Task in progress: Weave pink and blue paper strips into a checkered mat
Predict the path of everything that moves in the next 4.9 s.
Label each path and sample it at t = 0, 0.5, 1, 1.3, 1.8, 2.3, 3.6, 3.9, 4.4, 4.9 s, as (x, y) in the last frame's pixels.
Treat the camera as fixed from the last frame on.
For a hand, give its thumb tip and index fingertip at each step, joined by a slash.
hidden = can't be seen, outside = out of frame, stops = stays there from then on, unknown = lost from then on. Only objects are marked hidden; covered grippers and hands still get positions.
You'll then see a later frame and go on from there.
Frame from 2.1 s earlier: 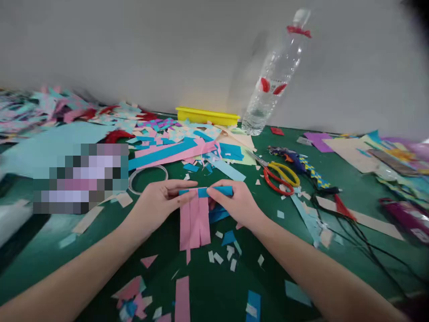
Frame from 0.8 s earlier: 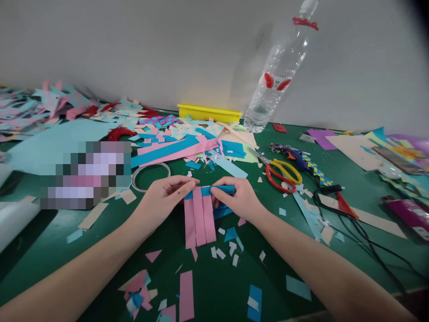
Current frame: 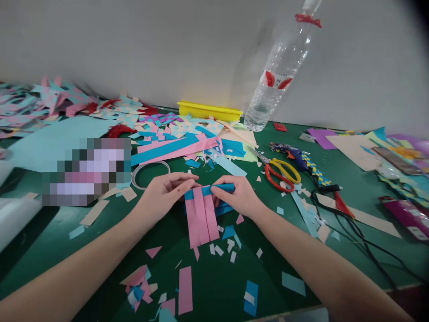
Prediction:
left hand: (198, 180)/(199, 180) (204, 192)/(203, 184) (205, 196)/(203, 186) (200, 187)/(199, 186) (200, 187)/(200, 185) (201, 191)/(202, 189) (202, 195)/(203, 189) (203, 194)/(203, 186) (204, 196)/(207, 189) (198, 188)/(199, 184)
right hand: (211, 189)/(211, 194) (209, 191)/(209, 195) (208, 194)/(203, 191) (207, 195)/(203, 192) (210, 187)/(206, 186) (210, 188)/(206, 187) (208, 192)/(209, 191) (209, 192)/(212, 197) (209, 192)/(212, 197) (213, 185)/(217, 180)

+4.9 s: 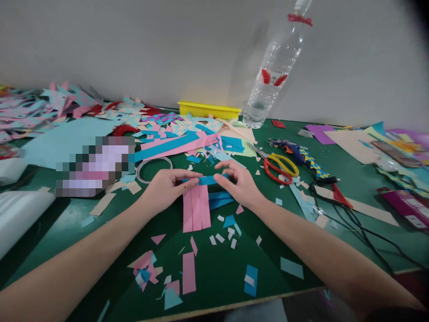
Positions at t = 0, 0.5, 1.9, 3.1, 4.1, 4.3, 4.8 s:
pink and blue woven paper mat: (196, 204) (183, 186) (202, 217) stops
blue paper strip: hidden (211, 204) (221, 165) (168, 157) (145, 168) (141, 169) (158, 179)
blue paper strip: hidden (216, 196) (217, 158) (214, 146) (219, 161) stops
left hand: (199, 180)/(201, 178) (180, 160)/(181, 157) (199, 182)/(201, 180) (181, 161)/(181, 176) unknown
right hand: (214, 176)/(217, 173) (217, 210)/(214, 196) (226, 163)/(224, 169) (222, 152)/(220, 158) (205, 186)/(201, 180) (199, 200)/(198, 187) (201, 203)/(200, 195)

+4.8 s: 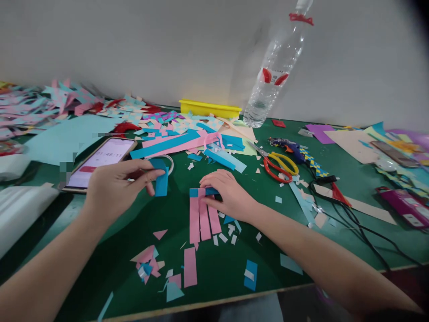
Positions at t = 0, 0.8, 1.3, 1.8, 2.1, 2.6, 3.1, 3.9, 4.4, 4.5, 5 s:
pink and blue woven paper mat: (204, 214) (207, 207) (211, 203) (211, 202) (210, 202) (210, 204) stops
blue paper strip: (161, 175) (148, 167) (147, 172) (171, 184) (189, 191) (187, 191) (185, 189) (194, 190) (193, 191) (191, 190) (199, 186)
left hand: (161, 171)/(155, 178) (150, 162)/(146, 166) (144, 158)/(142, 160) (170, 180)/(170, 183) (186, 189)/(185, 193) (186, 188)/(185, 192) (181, 183)/(180, 184) (193, 197)/(195, 186) (197, 208)/(198, 185) (196, 206)/(197, 186) (194, 201)/(199, 183)
right hand: (203, 200)/(201, 192) (213, 187)/(205, 187) (216, 182)/(210, 182) (218, 181)/(211, 180) (218, 180)/(210, 179) (218, 178)/(208, 175) (221, 193)/(212, 179) (218, 201)/(215, 192) (225, 198)/(216, 183) (224, 197)/(216, 184) (225, 190)/(222, 184)

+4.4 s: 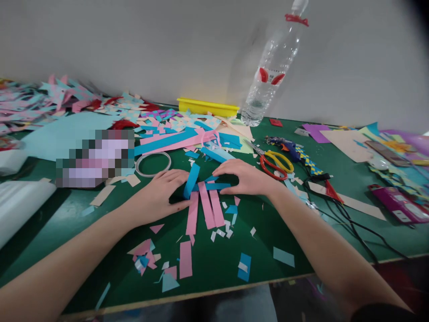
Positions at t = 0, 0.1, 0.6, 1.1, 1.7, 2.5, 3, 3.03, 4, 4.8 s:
blue paper strip: (189, 187) (188, 186) (195, 182) (196, 178) (181, 182) (182, 187) (182, 190) (182, 191) (181, 190) (186, 196)
left hand: (193, 203)/(194, 181) (192, 201)/(193, 182) (190, 196)/(195, 179) (191, 189)/(192, 174) (180, 176)/(183, 170) (183, 181)/(183, 182) (183, 187)/(182, 186) (184, 188)/(183, 187) (179, 189)/(177, 187) (190, 194)/(182, 193)
right hand: (221, 194)/(212, 180) (220, 192)/(212, 180) (220, 186)/(218, 181) (210, 188)/(203, 182) (199, 202)/(196, 193) (193, 226)/(199, 218) (196, 197)/(195, 196) (197, 195)/(196, 194) (197, 223)/(197, 209) (193, 196)/(194, 197)

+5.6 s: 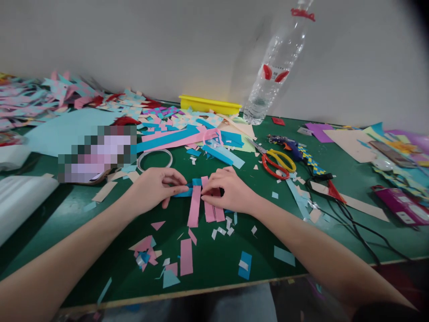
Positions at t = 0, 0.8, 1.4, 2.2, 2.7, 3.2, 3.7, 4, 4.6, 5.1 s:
blue paper strip: (187, 192) (188, 192) (189, 192) (192, 191) (193, 186) (197, 186) (197, 190) (198, 192) (204, 191) (206, 191)
left hand: (194, 189)/(183, 188) (193, 186)/(189, 187) (194, 185)/(191, 182) (189, 180)/(186, 179) (186, 193)/(185, 181) (191, 192)/(192, 182) (194, 194)/(196, 182) (195, 197)/(198, 185) (194, 193)/(198, 183) (197, 195)/(193, 191)
right hand: (202, 199)/(203, 199) (201, 202)/(202, 193) (200, 202)/(201, 191) (203, 199)/(205, 194) (208, 193)/(209, 190) (213, 194)/(212, 188) (212, 191)/(212, 189) (212, 198)/(212, 194) (213, 205)/(213, 193) (217, 205)/(210, 187)

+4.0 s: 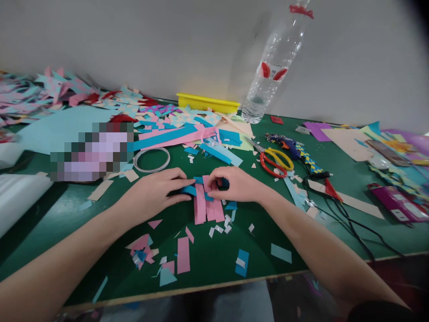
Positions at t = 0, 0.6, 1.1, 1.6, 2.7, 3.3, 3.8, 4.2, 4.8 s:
pink and blue woven paper mat: (207, 199) (207, 200) (208, 200) (207, 199) (205, 198) (207, 199) (206, 200) (203, 202) (198, 201)
blue paper strip: (195, 191) (202, 189) (203, 189) (203, 186) (204, 193) stops
left hand: (192, 196)/(196, 183) (191, 191)/(196, 181) (194, 193)/(191, 190) (189, 190)/(186, 182) (188, 194)/(193, 187) (192, 194)/(195, 193) (190, 195)/(196, 192) (190, 193)/(196, 194) (191, 200)/(193, 200)
right hand: (209, 196)/(209, 192) (210, 204)/(210, 191) (214, 203)/(207, 185) (215, 209)/(204, 181) (212, 208)/(201, 174) (213, 210)/(202, 181) (212, 209)/(200, 183) (207, 212)/(196, 183) (204, 206)/(198, 182)

